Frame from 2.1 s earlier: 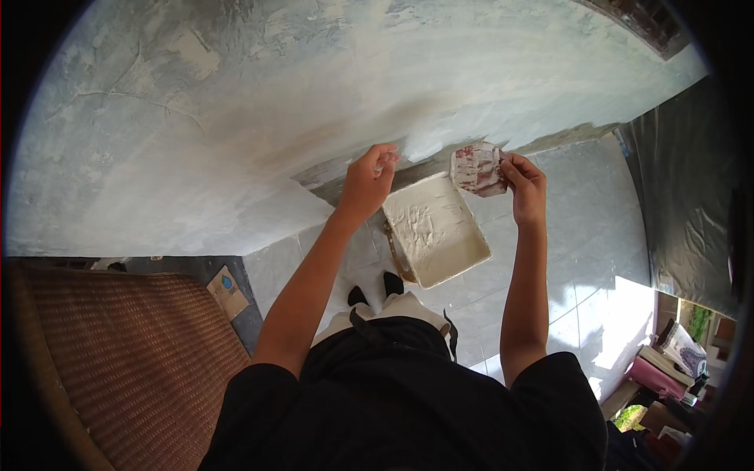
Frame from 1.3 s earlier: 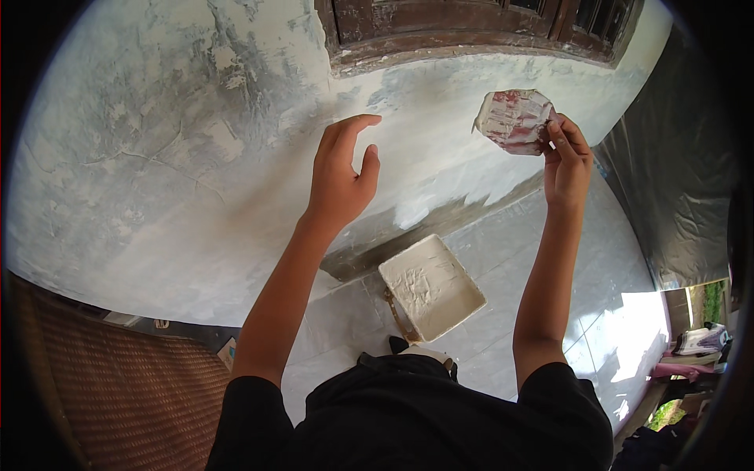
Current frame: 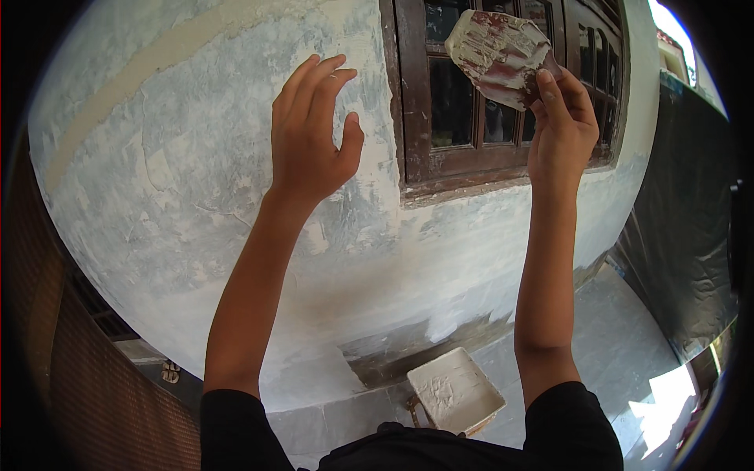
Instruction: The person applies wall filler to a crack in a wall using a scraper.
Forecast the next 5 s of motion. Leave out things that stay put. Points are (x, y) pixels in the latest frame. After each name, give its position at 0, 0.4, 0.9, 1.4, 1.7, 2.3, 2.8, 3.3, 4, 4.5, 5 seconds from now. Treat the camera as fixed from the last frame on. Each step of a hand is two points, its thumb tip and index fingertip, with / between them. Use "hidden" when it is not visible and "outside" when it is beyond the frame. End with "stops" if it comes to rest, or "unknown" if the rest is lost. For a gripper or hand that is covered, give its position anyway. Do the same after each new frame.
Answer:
red plastic filler scraper: (502, 59) (423, 51) outside (359, 11) (360, 27) outside outside outside outside outside outside
left hand: (344, 116)/(354, 73) (323, 116)/(327, 78) (320, 95)/(316, 60) (323, 100)/(315, 65) stops
right hand: (542, 74)/(547, 64) (454, 68)/(458, 59) (362, 24)/(350, 11) (356, 48)/(345, 38) (364, 61)/(356, 55) outside outside outside outside outside outside

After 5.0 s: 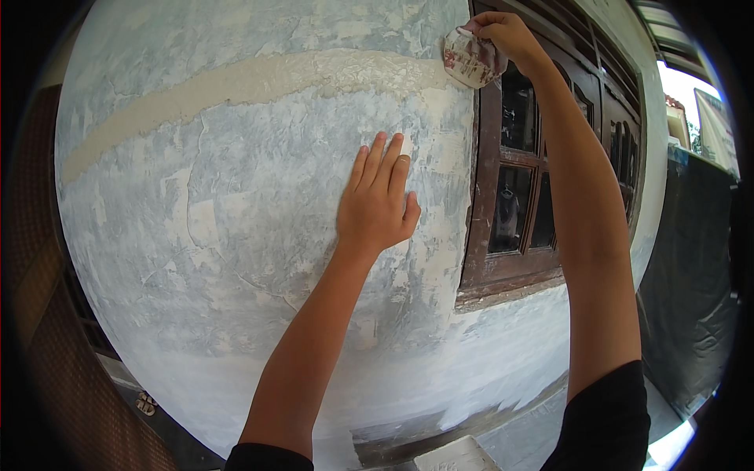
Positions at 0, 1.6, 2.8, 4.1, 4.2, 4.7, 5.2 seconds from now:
red plastic filler scraper: (474, 57) (466, 112) (457, 128) (481, 416) (479, 430) (457, 468) outside
left hand: (407, 193)/(403, 157) (404, 193)/(402, 156) (403, 193)/(401, 156) (426, 451)/(429, 448) (423, 463)/(425, 461) outside outside
right hand: (478, 30)/(469, 28) (468, 151)/(464, 138) (458, 176)/(457, 165) (493, 411)/(494, 408) (489, 424)/(491, 421) (465, 463)/(466, 460) (442, 465)/(443, 465)

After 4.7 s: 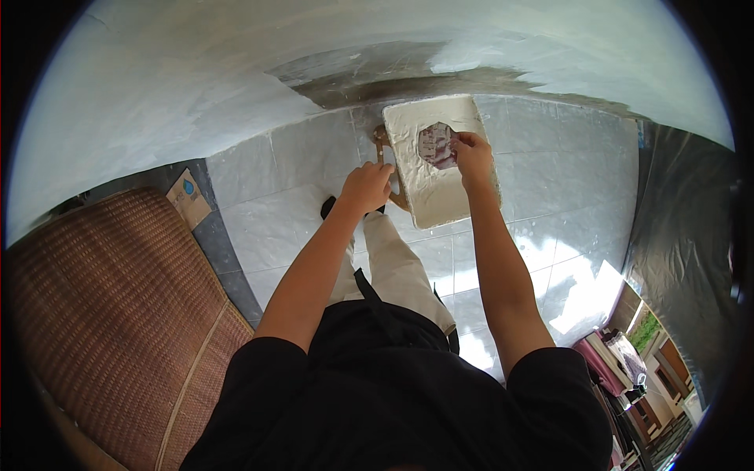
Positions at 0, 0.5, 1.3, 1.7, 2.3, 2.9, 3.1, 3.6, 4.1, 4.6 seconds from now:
red plastic filler scraper: (438, 145) (411, 143) (413, 151) (419, 150) (445, 130) (623, 41) hidden hidden hidden hidden
left hand: (385, 185)/(389, 172) (385, 180)/(386, 164) (380, 188)/(381, 172) (373, 193)/(375, 180) (387, 178)/(390, 163) outside unknown
right hand: (452, 141)/(453, 136) (420, 131)/(422, 130) (416, 136)/(417, 133) (430, 143)/(430, 141) (467, 133)/(465, 126) (650, 78)/(642, 57) unknown

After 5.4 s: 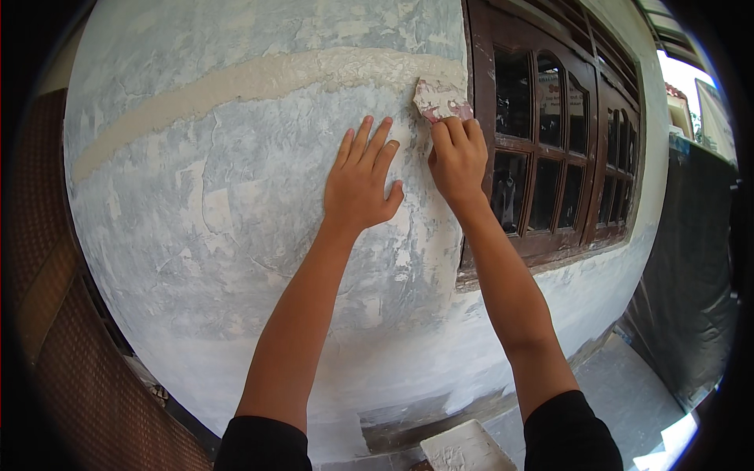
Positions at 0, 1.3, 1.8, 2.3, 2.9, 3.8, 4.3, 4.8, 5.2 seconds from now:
red plastic filler scraper: (442, 102) (461, 56) (449, 47) (458, 45) (456, 54) (472, 47) (468, 61) (469, 50) (454, 57)
right hand: (437, 141)/(436, 135) (467, 34)/(455, 28) (454, 26)/(445, 23) (463, 28)/(453, 23) (463, 33)/(452, 30) (482, 30)/(468, 24) (480, 38)/(464, 32) (477, 34)/(464, 29) (460, 29)/(444, 24)

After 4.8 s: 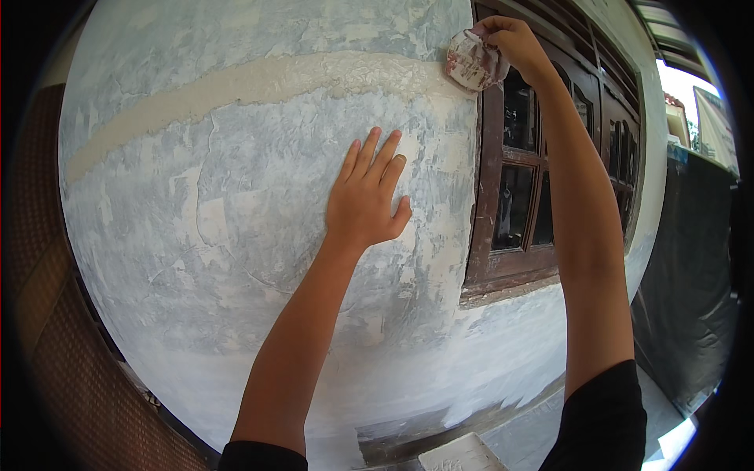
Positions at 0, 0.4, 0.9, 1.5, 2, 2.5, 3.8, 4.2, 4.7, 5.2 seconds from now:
red plastic filler scraper: (476, 60) (461, 66) (460, 55) (463, 61) (460, 65) (465, 52) (504, 52) (498, 76) (472, 65) (486, 53)
right hand: (485, 43)/(472, 38) (468, 38)/(452, 32) (467, 35)/(455, 32) (469, 39)/(455, 35) (465, 38)/(451, 35) (476, 35)/(462, 28) (524, 39)/(513, 33) (512, 57)/(502, 54) (489, 45)/(479, 39) (498, 33)/(485, 26)

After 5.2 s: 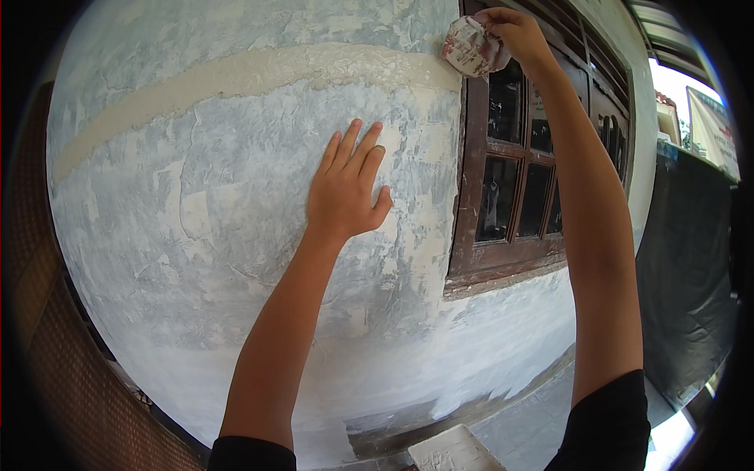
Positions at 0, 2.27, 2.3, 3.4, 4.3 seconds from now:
red plastic filler scraper: (475, 46) (469, 36) (468, 40) (490, 339) (450, 464)
left hand: (376, 187)/(377, 155) (381, 186)/(381, 155) (380, 186)/(380, 155) (443, 400)/(449, 393) outside
right hand: (487, 25)/(474, 19) (481, 18)/(466, 13) (480, 19)/(466, 15) (512, 327)/(507, 320) (459, 458)/(461, 457)

